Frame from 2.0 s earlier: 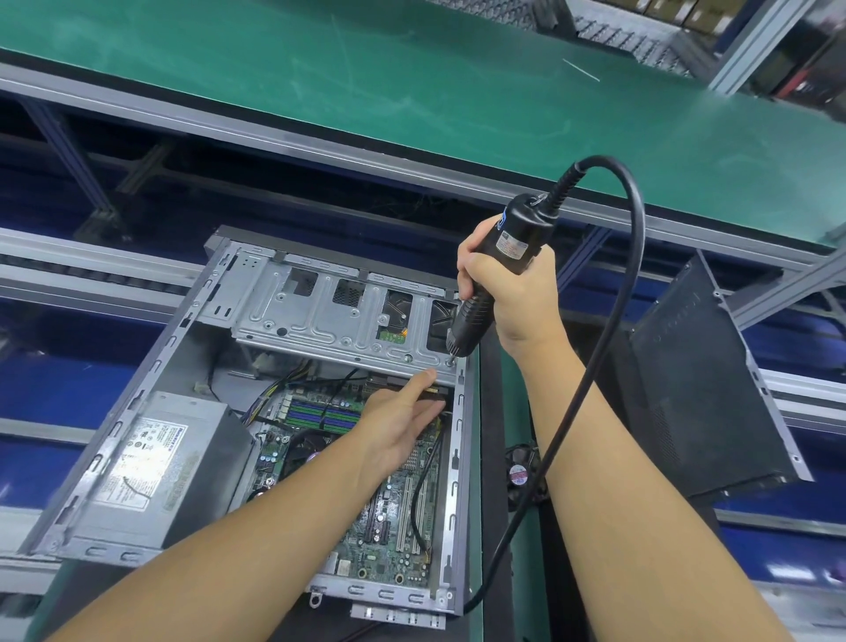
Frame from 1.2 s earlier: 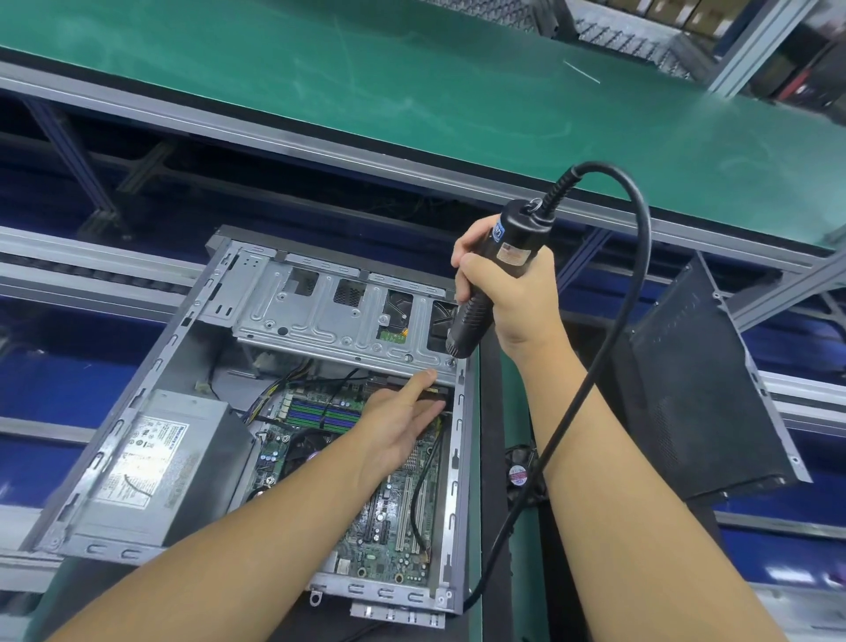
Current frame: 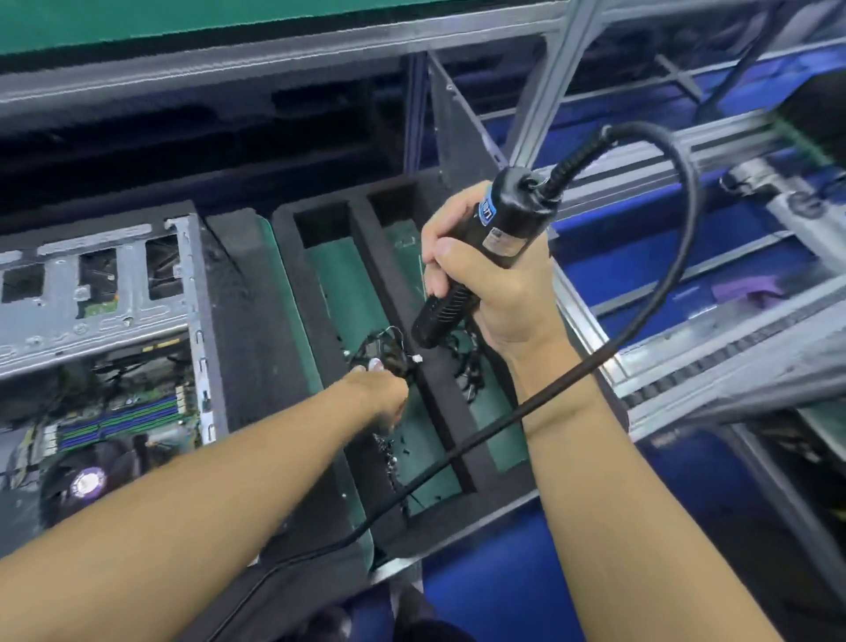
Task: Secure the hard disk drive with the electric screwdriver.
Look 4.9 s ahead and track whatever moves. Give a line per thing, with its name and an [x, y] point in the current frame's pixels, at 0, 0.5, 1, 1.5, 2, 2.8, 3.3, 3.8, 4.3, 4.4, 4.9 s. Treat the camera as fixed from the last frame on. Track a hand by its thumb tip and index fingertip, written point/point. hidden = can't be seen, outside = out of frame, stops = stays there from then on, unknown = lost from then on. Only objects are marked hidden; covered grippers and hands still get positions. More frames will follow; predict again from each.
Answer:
black electric screwdriver: [486, 249] [541, 261] [517, 259] [493, 193] [59, 45] outside outside outside outside outside outside
small silver screw: hidden hidden hidden hidden [192, 274] [118, 304] [88, 312] outside outside outside outside
left hand: [386, 416]/[389, 411] [388, 425]/[395, 419] [394, 429]/[405, 430] [425, 337]/[424, 340] [179, 300]/[193, 280] [113, 327]/[137, 309] [91, 333]/[102, 310] outside [60, 323]/[89, 348] [83, 328]/[102, 350] [101, 334]/[113, 337]
right hand: [424, 242]/[433, 228] [482, 259]/[495, 244] [461, 258]/[471, 247] [428, 183]/[436, 165] outside outside outside outside outside outside outside

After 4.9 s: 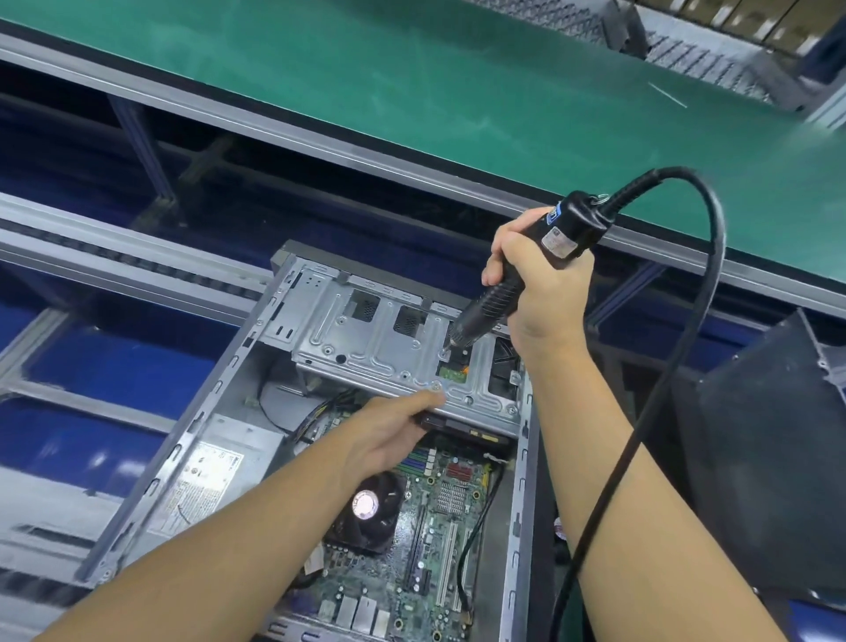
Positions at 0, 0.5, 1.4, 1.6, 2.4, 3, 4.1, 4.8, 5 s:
black electric screwdriver: [531, 267] [527, 270] [537, 250] [559, 258] [630, 313] [634, 316] [646, 332] [721, 364] [836, 442]
left hand: [451, 402]/[450, 404] [454, 403]/[450, 402] [452, 396]/[448, 399] [445, 420]/[407, 443] [443, 346]/[442, 352] [432, 337]/[425, 340] [447, 342]/[437, 341] [493, 356]/[487, 368] [603, 436]/[595, 448]
right hand: [497, 238]/[506, 234] [494, 242]/[503, 234] [495, 230]/[505, 218] [516, 234]/[530, 223] [588, 277]/[608, 276] [590, 280]/[611, 280] [602, 295]/[620, 293] [666, 326]/[695, 326] [766, 392]/[804, 396]

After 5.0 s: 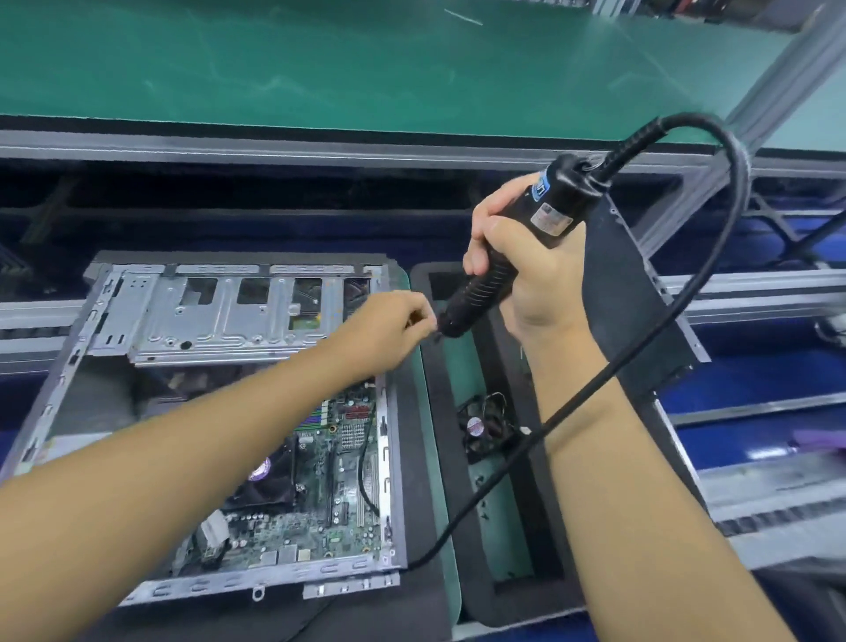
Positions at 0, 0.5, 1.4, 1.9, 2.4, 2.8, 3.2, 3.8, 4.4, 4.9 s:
black electric screwdriver: [524, 242] [670, 394] [652, 442] [653, 430] [700, 291] [510, 249] [420, 246] [383, 238] [321, 207] [286, 176]
small silver screw: hidden hidden hidden hidden [455, 362] [387, 340] [359, 346] [356, 344] [338, 329] [288, 300]
left hand: [434, 323]/[428, 335] [499, 456]/[508, 463] [466, 487]/[468, 477] [502, 483]/[500, 481] [480, 377]/[484, 360] [376, 369]/[385, 348] [336, 374]/[348, 353] [321, 369]/[337, 352] [308, 333]/[327, 308] [239, 357]/[257, 381]
right hand: [476, 224]/[484, 213] [622, 376]/[638, 372] [612, 425]/[626, 418] [612, 414]/[625, 405] [638, 267]/[667, 253] [453, 222]/[469, 196] [362, 217]/[372, 198] [327, 212]/[329, 191] [269, 186]/[256, 168] [242, 159]/[229, 141]

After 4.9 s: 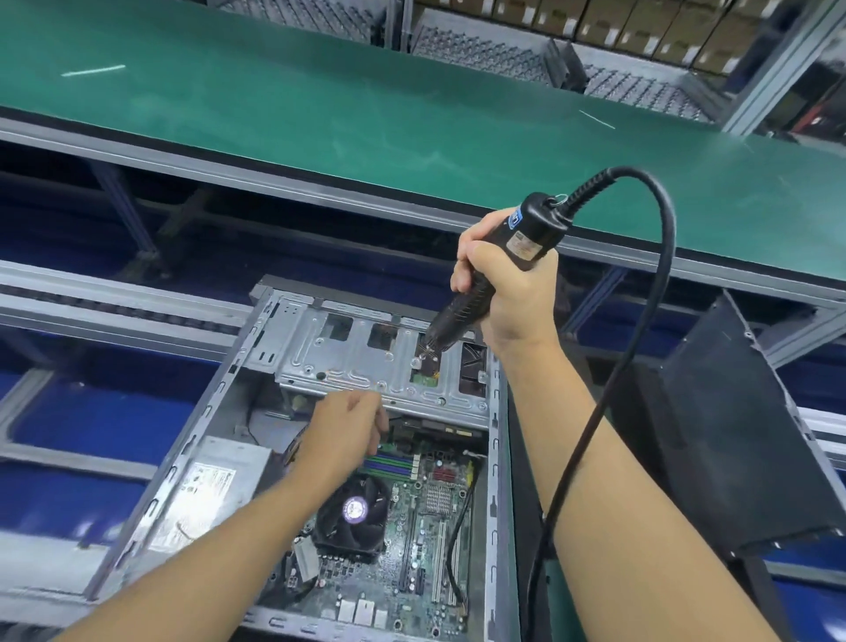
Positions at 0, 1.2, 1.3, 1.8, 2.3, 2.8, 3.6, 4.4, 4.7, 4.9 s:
black electric screwdriver: [500, 270] [453, 268] [436, 270] [431, 269] [427, 270] [434, 271] [714, 405] outside hidden hidden
left hand: [377, 401]/[387, 428] [417, 400]/[406, 408] [417, 399]/[406, 408] [416, 401]/[415, 407] [417, 402]/[410, 408] [417, 402]/[410, 411] [500, 443]/[485, 477] [521, 461]/[490, 472] [479, 470]/[465, 508] [494, 500]/[505, 580]
right hand: [461, 247]/[468, 237] [435, 257]/[439, 248] [412, 266]/[414, 260] [411, 266]/[415, 270] [406, 265]/[405, 266] [415, 258]/[417, 255] [573, 335]/[584, 331] [741, 517]/[758, 525] [658, 558]/[670, 544] [556, 635]/[596, 604]

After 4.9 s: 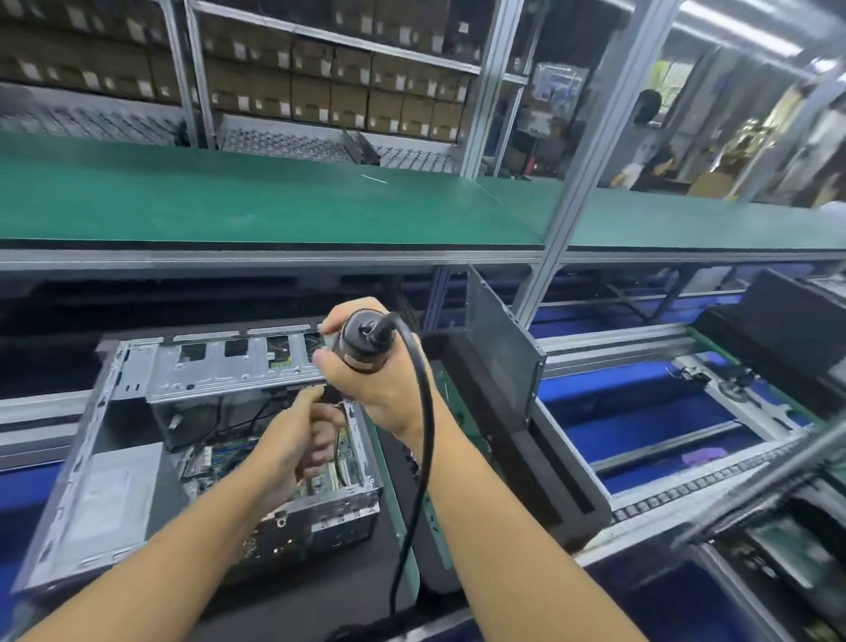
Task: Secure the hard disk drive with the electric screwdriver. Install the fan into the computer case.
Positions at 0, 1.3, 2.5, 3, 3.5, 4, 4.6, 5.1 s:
black electric screwdriver: [360, 344] [477, 493] outside outside outside outside hidden hidden
left hand: [322, 383]/[341, 425] [473, 496]/[465, 513] outside/[137, 629] outside outside outside [329, 432]/[341, 423] [417, 428]/[428, 417]
right hand: [319, 359]/[328, 337] [465, 517]/[455, 500] outside outside outside outside [335, 443]/[336, 439] [431, 431]/[432, 429]

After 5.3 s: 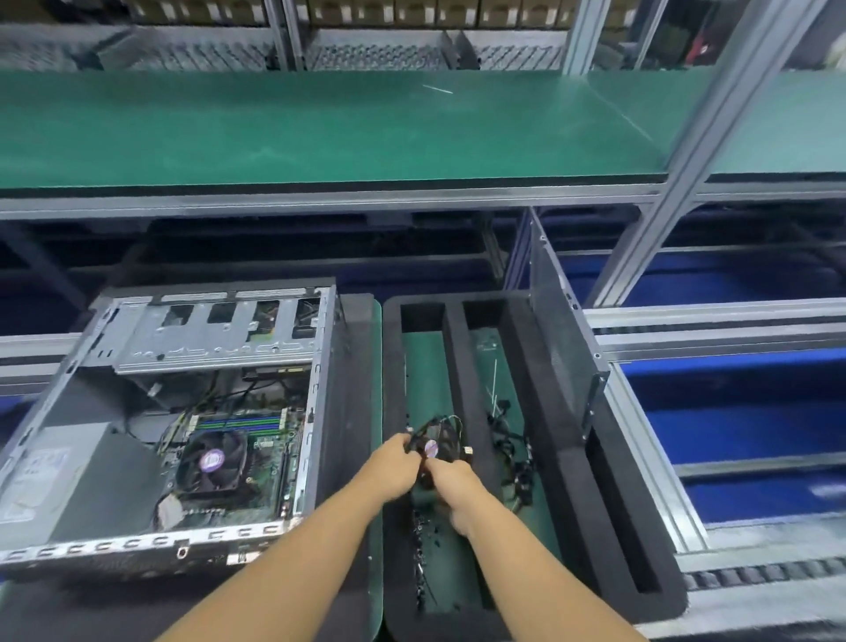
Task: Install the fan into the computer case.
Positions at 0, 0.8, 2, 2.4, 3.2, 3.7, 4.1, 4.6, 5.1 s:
small black case fan: [438, 447] [442, 401] [193, 447] [214, 487] [210, 495] [203, 495] [197, 497] hidden hidden
left hand: [414, 452]/[412, 438] [402, 399]/[393, 384] [108, 463]/[111, 440] [119, 526]/[161, 486] [120, 562]/[156, 514] [113, 569]/[157, 502] [116, 518]/[148, 482] outside/[1, 498] outside
right hand: [423, 457]/[444, 464] [429, 410]/[442, 412] [189, 406]/[169, 420] [199, 463]/[175, 488] [175, 480]/[161, 509] [171, 485]/[165, 512] [123, 490]/[169, 481] [125, 468]/[93, 479] outside

